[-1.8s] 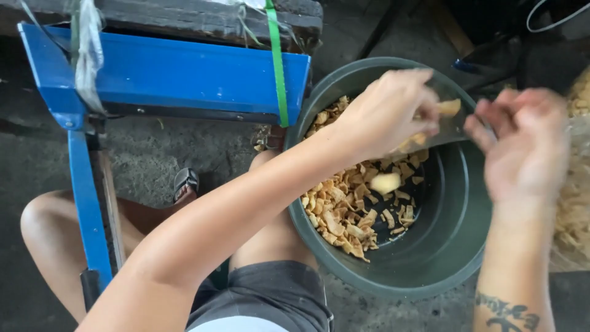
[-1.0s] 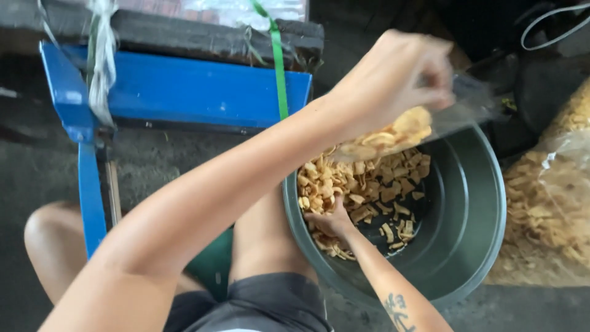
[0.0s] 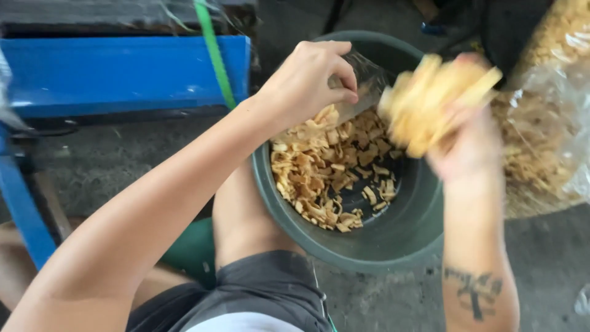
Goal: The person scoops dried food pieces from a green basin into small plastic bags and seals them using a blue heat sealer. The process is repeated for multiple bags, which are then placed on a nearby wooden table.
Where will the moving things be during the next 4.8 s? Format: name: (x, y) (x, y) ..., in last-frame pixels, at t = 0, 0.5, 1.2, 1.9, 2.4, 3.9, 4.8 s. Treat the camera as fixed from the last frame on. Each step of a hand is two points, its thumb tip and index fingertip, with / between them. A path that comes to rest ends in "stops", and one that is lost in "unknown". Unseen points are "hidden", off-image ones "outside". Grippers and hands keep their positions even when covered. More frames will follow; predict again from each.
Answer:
small clear plastic bag: (327, 115) (363, 102) (359, 100) (340, 100) (332, 111) (313, 130) (287, 153)
handful of dried chips: (433, 101) (411, 35) hidden hidden hidden hidden hidden
handful of dried chips: hidden hidden hidden (320, 194) (350, 168) hidden hidden
left hand: (354, 98)/(349, 96) (368, 108)/(365, 102) (402, 73)/(393, 61) (389, 64)/(380, 61) (370, 85)/(368, 84) (294, 199)/(252, 122) (303, 186)/(259, 117)
right hand: (461, 87)/(461, 67) (428, 25)/(424, 19) (367, 137)/(384, 89) (312, 180)/(332, 178) (343, 185)/(340, 158) (316, 192)/(331, 129) (314, 172)/(312, 167)

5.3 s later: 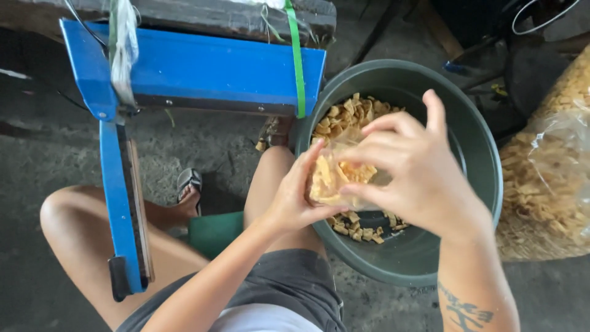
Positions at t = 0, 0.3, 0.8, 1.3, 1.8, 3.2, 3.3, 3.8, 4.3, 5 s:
small clear plastic bag: (339, 175) (331, 173) (343, 175) (332, 168) (334, 170) (339, 174) (343, 165) (325, 162) (325, 164) (324, 159)
left hand: (344, 208)/(319, 142) (339, 205)/(321, 141) (339, 207)/(320, 144) (333, 174)/(316, 128) (326, 149)/(322, 146) (334, 155)/(331, 150) (324, 147)/(329, 149) (308, 137)/(305, 134) (308, 144)/(320, 128) (295, 130)/(305, 145)
right hand: (343, 187)/(347, 161) (347, 198)/(351, 183) (368, 169)/(369, 173) (392, 164)/(350, 129) (389, 146)/(367, 158) (412, 152)/(402, 157) (396, 146)/(392, 155) (385, 145)/(373, 145) (384, 151)/(349, 142) (394, 143)/(380, 148)

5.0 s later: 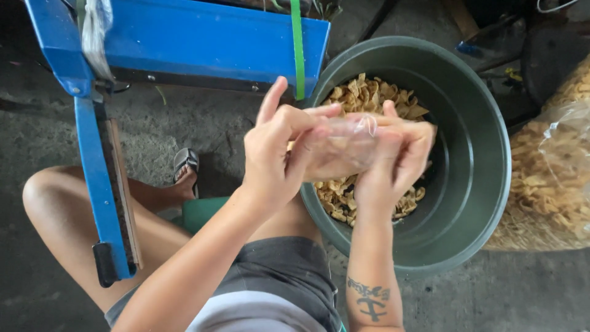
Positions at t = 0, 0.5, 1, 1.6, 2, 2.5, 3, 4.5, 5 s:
small clear plastic bag: (336, 148) (324, 157) (322, 145) (327, 148) (297, 148) (221, 135) (225, 109) (227, 149) (234, 149)
blue heat sealer lever arm: (101, 189) (101, 189) (101, 189) (101, 189) (101, 189) (101, 189) (101, 189) (101, 189) (144, 228)
left hand: (305, 115)/(316, 131) (304, 144)/(306, 107) (346, 169)/(310, 96) (292, 114)/(325, 122) (249, 133)/(245, 129) (175, 102)/(166, 110) (182, 76)/(169, 93) (193, 117)/(277, 113) (171, 90)/(292, 116)
right hand: (416, 132)/(398, 137) (394, 139)/(383, 140) (342, 132)/(346, 140) (406, 129)/(376, 128) (365, 131)/(363, 127) (292, 100)/(286, 117) (286, 89)/(290, 112) (275, 107)/(315, 105) outside/(154, 300)

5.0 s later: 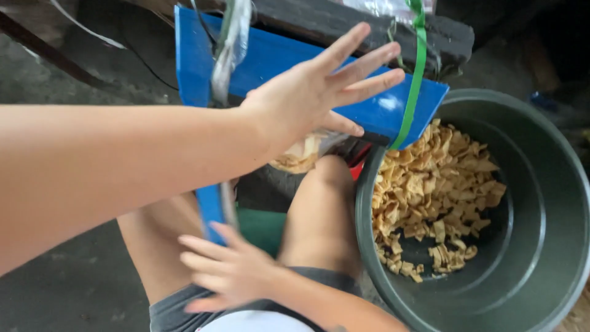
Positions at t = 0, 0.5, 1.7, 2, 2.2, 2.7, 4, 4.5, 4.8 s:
small clear plastic bag: (304, 152) (297, 175) hidden hidden hidden hidden (291, 108) stops
blue heat sealer lever arm: (212, 207) (327, 161) (321, 168) (321, 169) (321, 169) (321, 166) (313, 135) (296, 85) (288, 83)
left hand: (261, 88)/(366, 132) (250, 103)/(373, 140) (320, 213)/(324, 179) (320, 213)/(325, 181) (319, 213)/(326, 183) (317, 216)/(320, 190) (275, 172)/(260, 124) (194, 144)/(182, 118) (201, 144)/(196, 123)
right hand: (188, 309)/(203, 275) (471, 201)/(513, 165) (496, 196)/(493, 172) (494, 195)/(493, 174) (491, 195)/(490, 174) (493, 193)/(490, 174) (469, 157)/(467, 141) (430, 104)/(430, 87) (422, 104)/(419, 85)

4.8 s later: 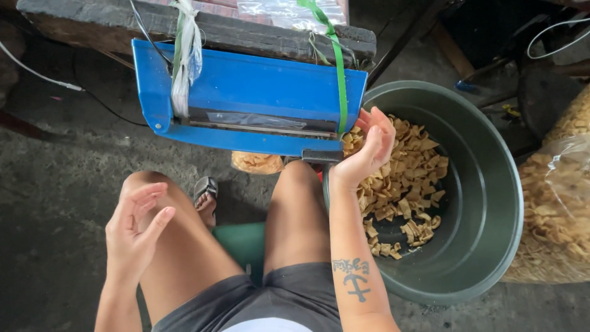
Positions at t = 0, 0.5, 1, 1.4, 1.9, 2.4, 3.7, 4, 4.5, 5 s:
small clear plastic bag: (257, 156) (257, 156) (241, 165) (240, 166) (246, 154) (229, 185) hidden hidden hidden hidden
small clear plastic bag: hidden hidden hidden hidden hidden hidden (281, 10) (290, 12) (285, 6) (301, 7)
blue heat sealer lever arm: (251, 142) (221, 176) (140, 224) (121, 244) stops
left hand: (170, 208)/(162, 188) (270, 217)/(275, 207) (228, 250)/(222, 230) (213, 145)/(213, 142) (214, 139)/(213, 147) (246, 233)/(166, 160) (265, 38)/outside (270, 27)/(260, 14) outside/(259, 8) (283, 53)/(282, 28)
right hand: (379, 131)/(373, 114) (340, 189)/(340, 162) (215, 137)/(203, 107) (224, 146)/(214, 109) (290, 171)/(283, 141) (207, 257)/(215, 185) (374, 245)/(346, 211) (326, 210)/(304, 187) (317, 191)/(301, 175) (295, 95)/(281, 64)

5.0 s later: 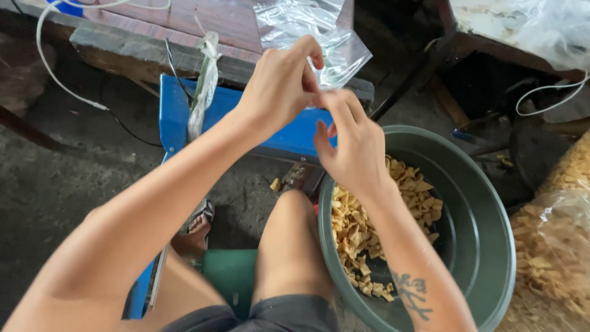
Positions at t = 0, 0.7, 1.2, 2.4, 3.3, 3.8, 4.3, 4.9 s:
small clear plastic bag: (334, 57) (392, 133) (359, 290) (354, 244) (420, 154) (424, 201) (427, 193) (442, 185)
handful of dried chips: hidden hidden hidden hidden (344, 222) (486, 178) (462, 201) hidden
left hand: (313, 89)/(316, 71) (366, 208)/(395, 194) (327, 254)/(332, 255) (262, 267)/(277, 273) (410, 174)/(404, 175) (413, 210)/(413, 214) (429, 204)/(423, 201) (445, 188)/(435, 183)
right hand: (321, 123)/(314, 97) (413, 189)/(414, 174) (296, 268)/(299, 230) (384, 220)/(400, 234) (332, 235)/(341, 235) (511, 170)/(516, 154) (491, 197)/(489, 185) (323, 243)/(338, 237)

